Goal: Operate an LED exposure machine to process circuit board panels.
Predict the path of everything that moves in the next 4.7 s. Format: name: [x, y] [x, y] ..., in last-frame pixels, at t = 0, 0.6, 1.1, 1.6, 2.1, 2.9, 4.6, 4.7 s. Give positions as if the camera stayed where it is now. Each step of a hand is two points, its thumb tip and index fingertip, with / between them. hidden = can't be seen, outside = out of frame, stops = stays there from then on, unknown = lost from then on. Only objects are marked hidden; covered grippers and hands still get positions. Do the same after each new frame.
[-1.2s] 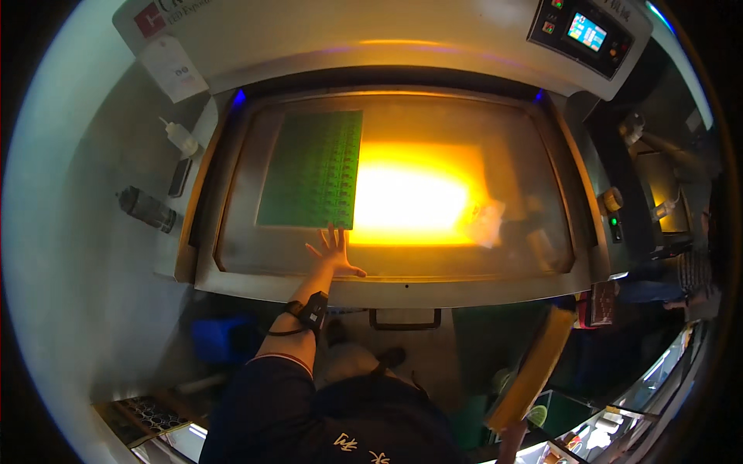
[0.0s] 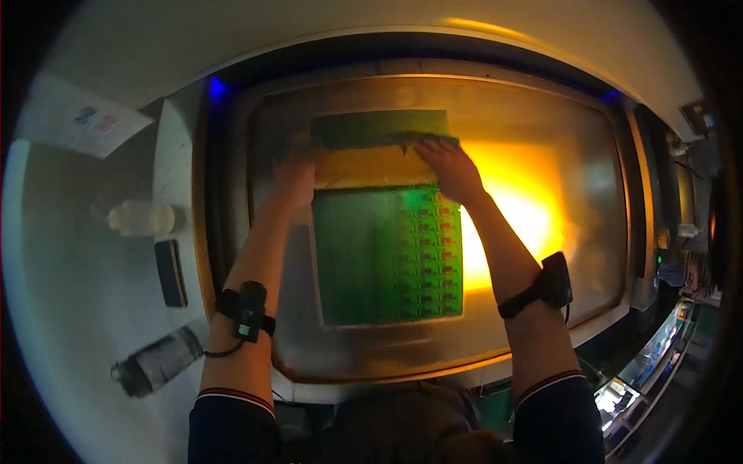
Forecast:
yellow squeegee with dark edge: [374, 164] [369, 152] [382, 352] [420, 328] [411, 101] [413, 324] [482, 309] [483, 307]
left hand: [307, 178]/[323, 158] [303, 172]/[312, 133] [326, 369]/[341, 342] [361, 348]/[376, 322] [342, 119]/[356, 93] [353, 339]/[360, 313] [444, 372]/[449, 342] [444, 372]/[449, 341]
right hand: [443, 172]/[419, 145] [430, 157]/[408, 132] [440, 365]/[429, 342] [474, 333]/[463, 315] [468, 111]/[447, 89] [475, 325]/[462, 305] [640, 270]/[657, 264] [637, 267]/[652, 261]

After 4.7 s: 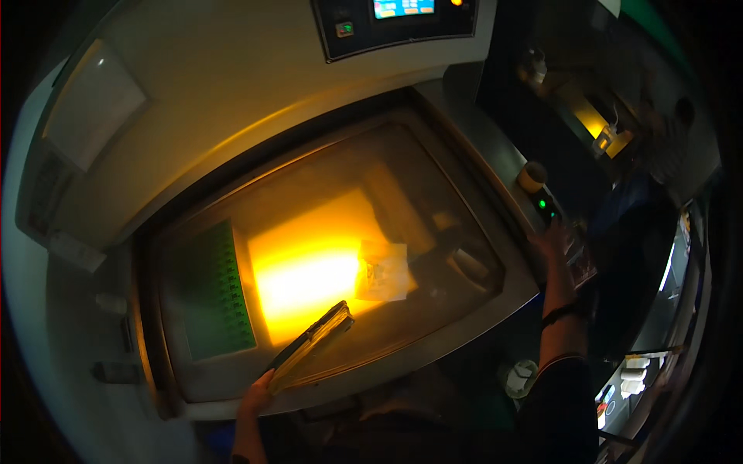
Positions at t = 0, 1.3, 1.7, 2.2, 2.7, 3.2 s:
yellow squeegee with dark edge: [310, 346] [261, 292] [273, 349] [338, 351] [350, 339] [326, 359]
left hand: [272, 396]/[271, 371] [224, 330]/[231, 315] [245, 382]/[245, 359] [299, 416]/[284, 398] [300, 426]/[293, 410] [284, 451]/[270, 439]
right hand: [528, 236]/[552, 214] [300, 378]/[300, 352] [288, 346]/[272, 335] [364, 348]/[358, 340] [364, 347]/[352, 326] [315, 348]/[318, 335]

